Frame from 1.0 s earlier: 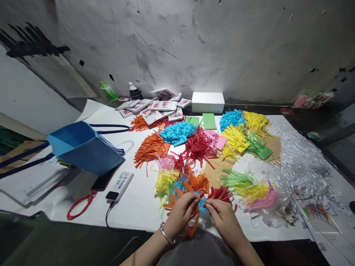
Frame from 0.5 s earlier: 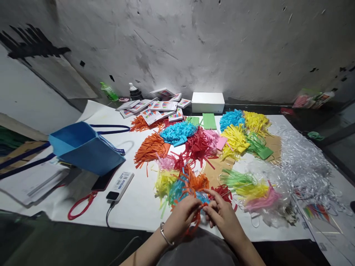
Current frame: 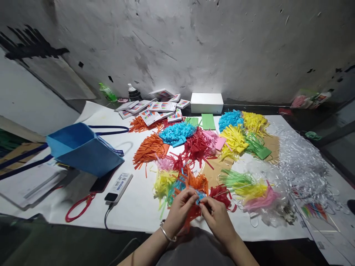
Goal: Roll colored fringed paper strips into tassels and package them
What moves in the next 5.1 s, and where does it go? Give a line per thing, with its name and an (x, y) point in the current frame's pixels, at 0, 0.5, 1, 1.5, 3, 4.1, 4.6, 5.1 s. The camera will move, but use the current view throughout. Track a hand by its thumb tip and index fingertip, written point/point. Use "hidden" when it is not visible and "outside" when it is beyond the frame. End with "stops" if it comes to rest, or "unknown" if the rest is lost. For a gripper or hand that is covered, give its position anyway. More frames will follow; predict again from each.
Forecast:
multicolored tassel garland: (211, 201) (258, 195) (239, 196) stops
thin white ribbon: (214, 197) (192, 178) (194, 195) (204, 198) (207, 198) (206, 195) (205, 193) (207, 197)
yellow paper tassel: (164, 182) (164, 182) (164, 182) (164, 182) (165, 180) (197, 199) (193, 196) (195, 194)
left hand: (197, 194)/(198, 200) (150, 169)/(150, 173) (194, 192)/(195, 193) (206, 201)/(203, 200) (159, 181)/(160, 179) (194, 211)/(198, 215) (190, 209)/(194, 213) (185, 209)/(191, 202)
right hand: (202, 204)/(199, 209) (268, 187)/(262, 188) (195, 194)/(192, 200) (200, 186)/(198, 192) (214, 193)/(213, 193) (206, 199)/(204, 203) (206, 195)/(203, 196) (208, 197)/(205, 198)

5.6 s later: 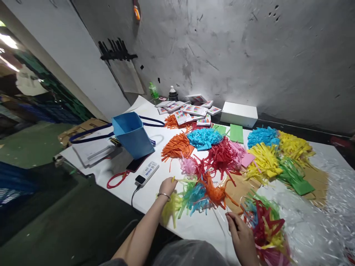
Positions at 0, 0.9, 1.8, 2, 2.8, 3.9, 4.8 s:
thin white ribbon: (223, 220) (226, 205) (233, 215) (232, 217) (229, 218) (231, 216) (231, 216)
yellow paper tassel: (172, 207) hidden (215, 242) (213, 241) (213, 243) (217, 236) (217, 237)
green paper tassel: (187, 194) (207, 203) (220, 225) (221, 228) (211, 207) (225, 223) (226, 222)
left hand: (179, 181)/(179, 184) (202, 205)/(207, 204) (227, 210)/(224, 211) (226, 211)/(224, 213) (220, 229)/(230, 230) (227, 212)/(222, 211) (226, 214)/(223, 213)
right hand: (228, 218)/(225, 216) (228, 211)/(222, 203) (236, 220)/(230, 216) (234, 221)/(228, 220) (232, 219)/(230, 226) stops

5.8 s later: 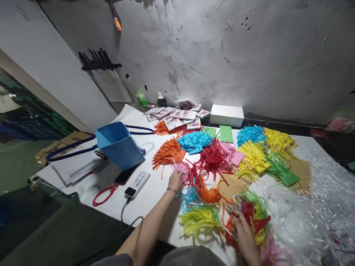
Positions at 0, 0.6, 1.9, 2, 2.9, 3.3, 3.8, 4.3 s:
thin white ribbon: (225, 212) (217, 211) (224, 216) (224, 216) (221, 212) (239, 206) (232, 206) (225, 205)
pink paper tassel: (182, 171) (191, 191) (209, 225) (209, 223) (216, 210) (202, 217) (201, 218) hidden
red paper tassel: (194, 173) (194, 173) (194, 173) (194, 173) (194, 173) (194, 173) (198, 172) (205, 207)
left hand: (184, 179)/(187, 177) (193, 190)/(193, 190) (215, 213)/(212, 217) (215, 212)/(213, 217) (217, 218)/(220, 223) (218, 238)/(220, 240) (195, 164)/(195, 164) (210, 194)/(211, 195)
right hand: (233, 216)/(230, 214) (218, 217)/(214, 214) (223, 217)/(224, 227) (223, 217)/(224, 227) (222, 211)/(217, 214) (245, 202)/(243, 205) (226, 217)/(222, 217) (228, 211)/(223, 205)

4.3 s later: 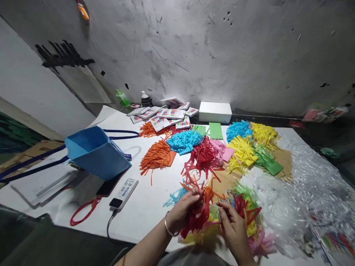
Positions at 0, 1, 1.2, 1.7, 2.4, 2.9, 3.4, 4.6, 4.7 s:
thin white ribbon: (217, 205) (221, 221) (220, 221) (219, 222) (237, 216) (228, 217) (219, 215) (224, 222) (222, 224)
red paper tassel: (197, 211) (219, 249) (220, 250) (226, 249) (219, 254) stops
blue paper tassel: (177, 197) (177, 197) (177, 197) (177, 197) (177, 197) (179, 186) (215, 227) (219, 238) (219, 238)
left hand: (201, 196)/(202, 196) (216, 219)/(215, 222) (216, 220)/(215, 222) (218, 227)/(220, 232) (196, 190)/(198, 189) (177, 178)/(176, 175) (212, 216)/(214, 213) (214, 226)/(221, 225) (213, 227)/(221, 225)
right hand: (220, 210)/(216, 204) (223, 226)/(221, 229) (223, 225)/(221, 229) (221, 223)/(217, 216) (240, 216)/(236, 214) (231, 218)/(226, 218) (222, 222)/(216, 219) (222, 225)/(219, 223) (222, 225)/(218, 215)

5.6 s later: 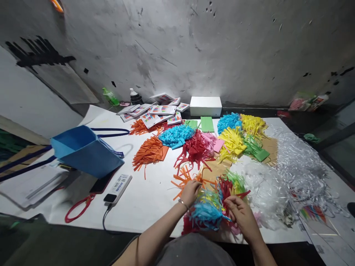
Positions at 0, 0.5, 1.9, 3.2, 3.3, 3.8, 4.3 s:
thin white ribbon: (225, 202) (217, 197) (207, 197) (215, 191) (212, 193) (210, 199) (205, 199)
orange paper tassel: (187, 181) (185, 185) (196, 201) (196, 195) (196, 198) (192, 209) (193, 208)
left hand: (201, 188)/(204, 189) (189, 182)/(191, 178) (199, 200)/(203, 201) (201, 219)/(201, 225) (186, 195)/(189, 194) (200, 195)/(201, 197) (200, 195)/(200, 198)
right hand: (226, 200)/(225, 204) (220, 200)/(215, 199) (208, 200)/(205, 195) (216, 191)/(214, 193) (213, 194)/(211, 195) (212, 203)/(209, 202) (206, 204)/(205, 206)

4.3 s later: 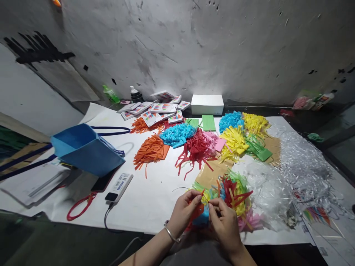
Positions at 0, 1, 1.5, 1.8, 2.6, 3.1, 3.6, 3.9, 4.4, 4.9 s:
orange paper tassel: (196, 212) (198, 219) (196, 217) (196, 218) (197, 219) (197, 218) (201, 219) stops
left hand: (202, 196)/(202, 199) (207, 204)/(208, 210) (201, 198)/(201, 203) (202, 198)/(203, 202) (203, 200)/(203, 204) (204, 200)/(202, 206) (209, 208)/(209, 208) (207, 205)/(207, 210) (204, 208)/(207, 212) (203, 200)/(200, 207)
right hand: (209, 206)/(207, 207) (211, 202)/(208, 200) (211, 206)/(209, 207) (211, 208)/(209, 211) (212, 210)/(209, 214) (212, 207)/(209, 207) (212, 201)/(208, 203) (210, 203)/(206, 206) (208, 207)/(204, 207) (209, 206)/(206, 203)

